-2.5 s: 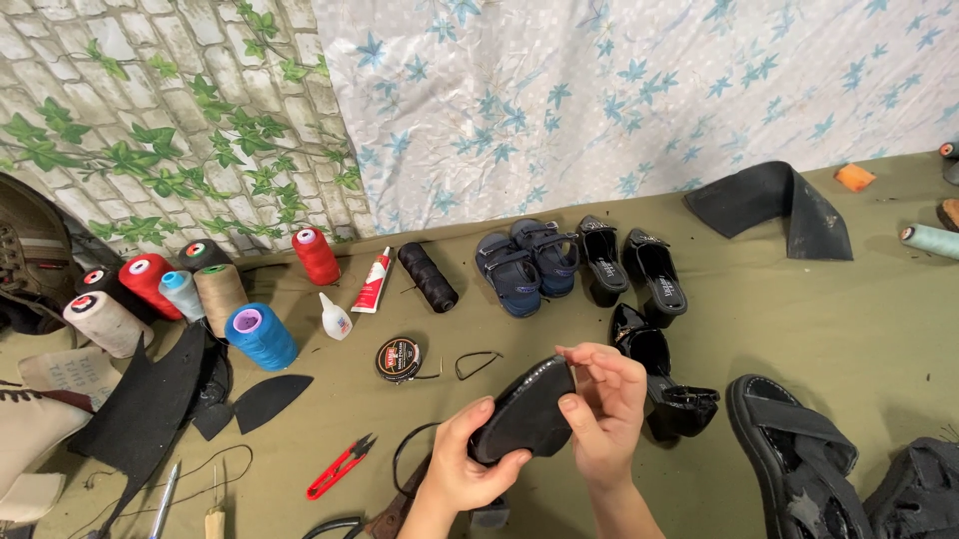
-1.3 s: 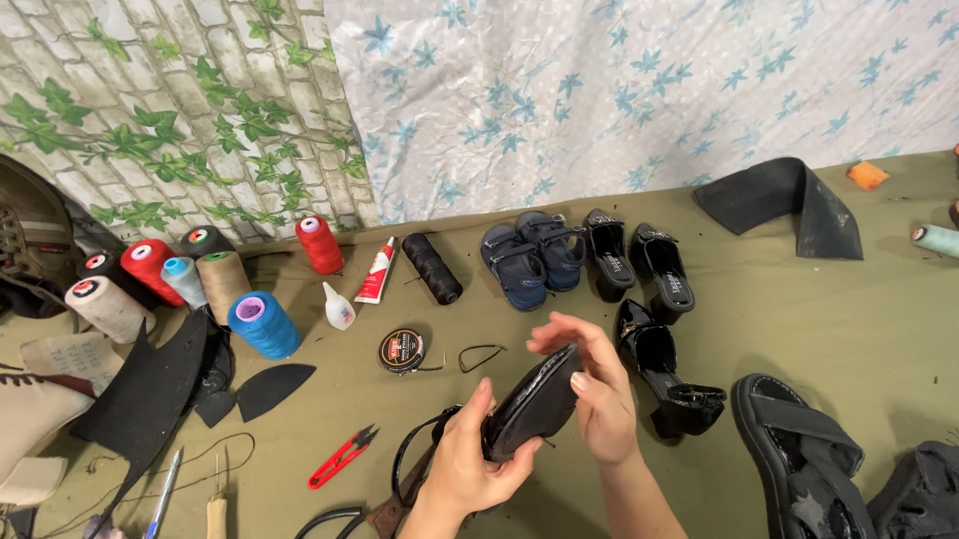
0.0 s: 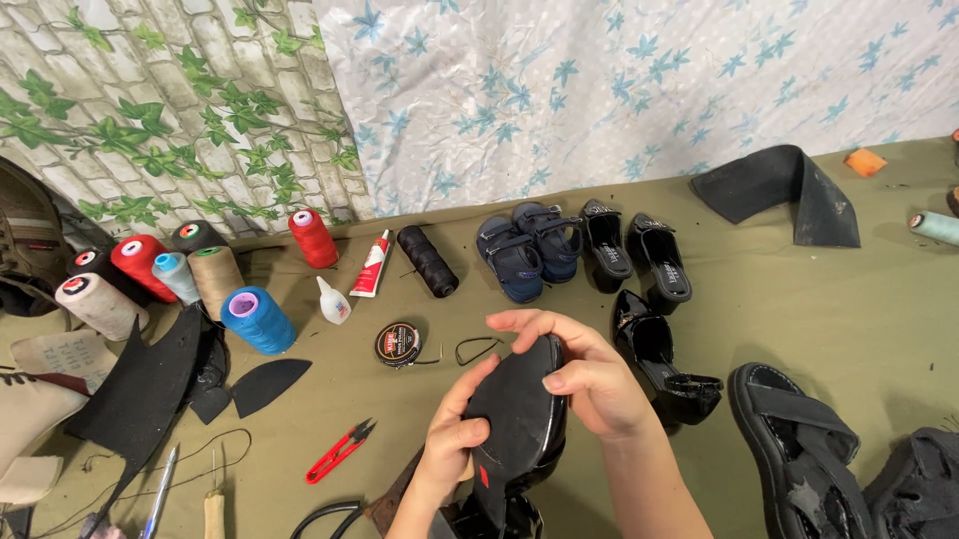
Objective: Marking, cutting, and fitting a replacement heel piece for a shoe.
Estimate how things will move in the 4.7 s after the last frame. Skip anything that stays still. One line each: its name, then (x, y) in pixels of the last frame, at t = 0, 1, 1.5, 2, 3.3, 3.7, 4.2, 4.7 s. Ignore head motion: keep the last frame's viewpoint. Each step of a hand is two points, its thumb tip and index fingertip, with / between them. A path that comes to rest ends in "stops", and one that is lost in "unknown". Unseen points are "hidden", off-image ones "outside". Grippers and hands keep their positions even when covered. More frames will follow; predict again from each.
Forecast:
black patent heeled shoe with ankle strap: (514, 431) (509, 444) (526, 442) (543, 445) (545, 420) (550, 413) (543, 413) (543, 421)
left hand: (486, 426)/(494, 363) (484, 420)/(518, 381) (496, 442)/(515, 377) (530, 470)/(530, 427) (550, 443)/(548, 410) (550, 444)/(570, 415) (574, 441)/(566, 395) (561, 440)/(559, 408)
right hand: (547, 382)/(522, 349) (545, 364)/(520, 362) (569, 375)/(538, 363) (602, 430)/(561, 390) (633, 397)/(595, 388) (663, 362)/(606, 394) (654, 352)/(600, 392) (638, 371)/(580, 409)

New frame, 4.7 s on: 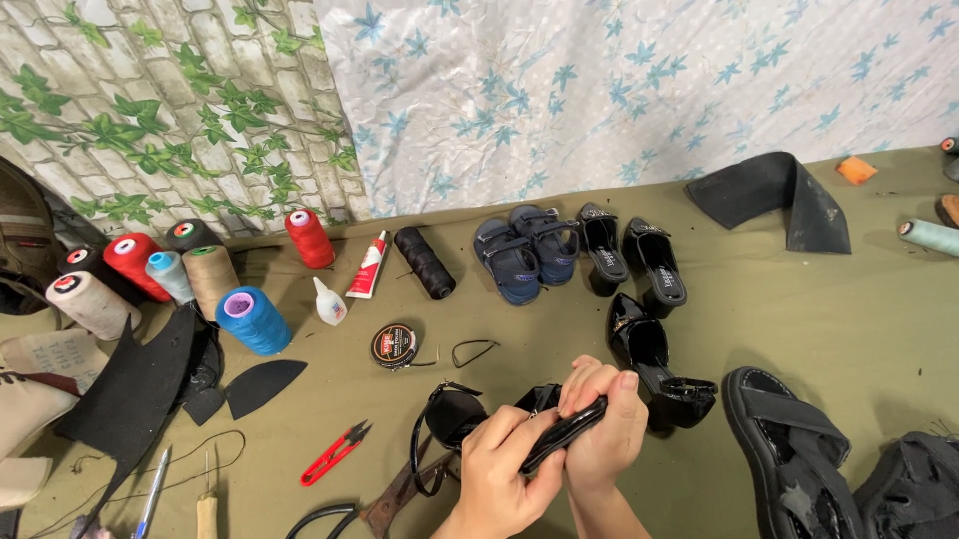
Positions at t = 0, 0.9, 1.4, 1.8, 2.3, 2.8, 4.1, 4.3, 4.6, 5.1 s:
black patent heeled shoe with ankle strap: (539, 425) (528, 453) (525, 449) (536, 446) (539, 449) (540, 446) (553, 440) (553, 430) (556, 418) (560, 395)
left hand: (557, 445)/(555, 413) (492, 429)/(524, 428) (494, 419)/(528, 413) (521, 429)/(514, 441) (528, 438)/(550, 410) (529, 435)/(548, 412) (568, 458)/(565, 400) (559, 442)/(558, 386) (549, 416)/(542, 368) (564, 419)/(546, 358)
right hand: (633, 377)/(576, 414) (512, 435)/(511, 392) (516, 422)/(512, 385) (555, 419)/(546, 393) (562, 426)/(558, 403) (563, 420)/(558, 401) (622, 402)/(618, 385) (611, 389)/(604, 372) (602, 373)/(597, 353) (588, 358)/(590, 340)

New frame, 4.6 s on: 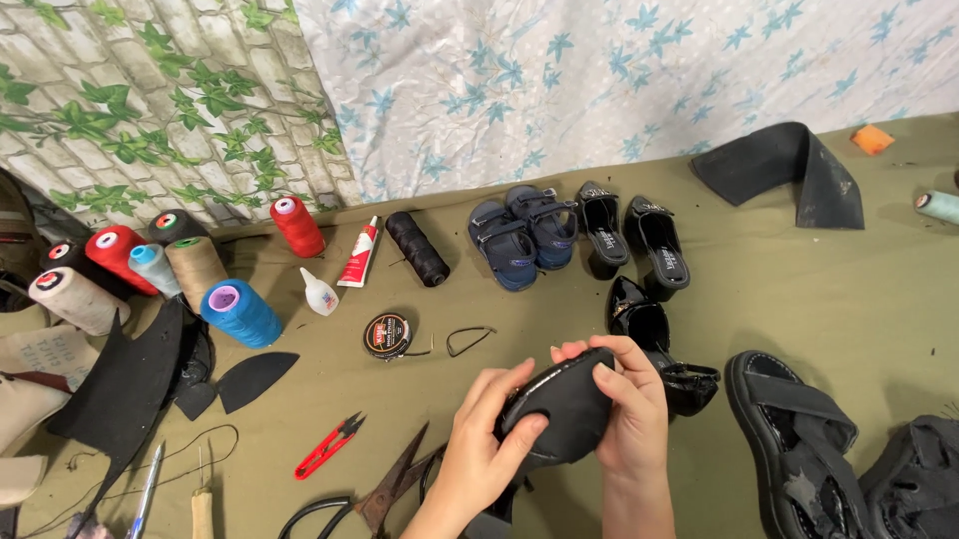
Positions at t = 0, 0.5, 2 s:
black patent heeled shoe with ankle strap: (547, 418) (553, 391) (524, 386)
left hand: (538, 417)/(532, 365) (557, 415)/(537, 352) (544, 418)/(492, 348)
right hand: (596, 369)/(591, 347) (582, 352)/(584, 333) (554, 345)/(536, 324)

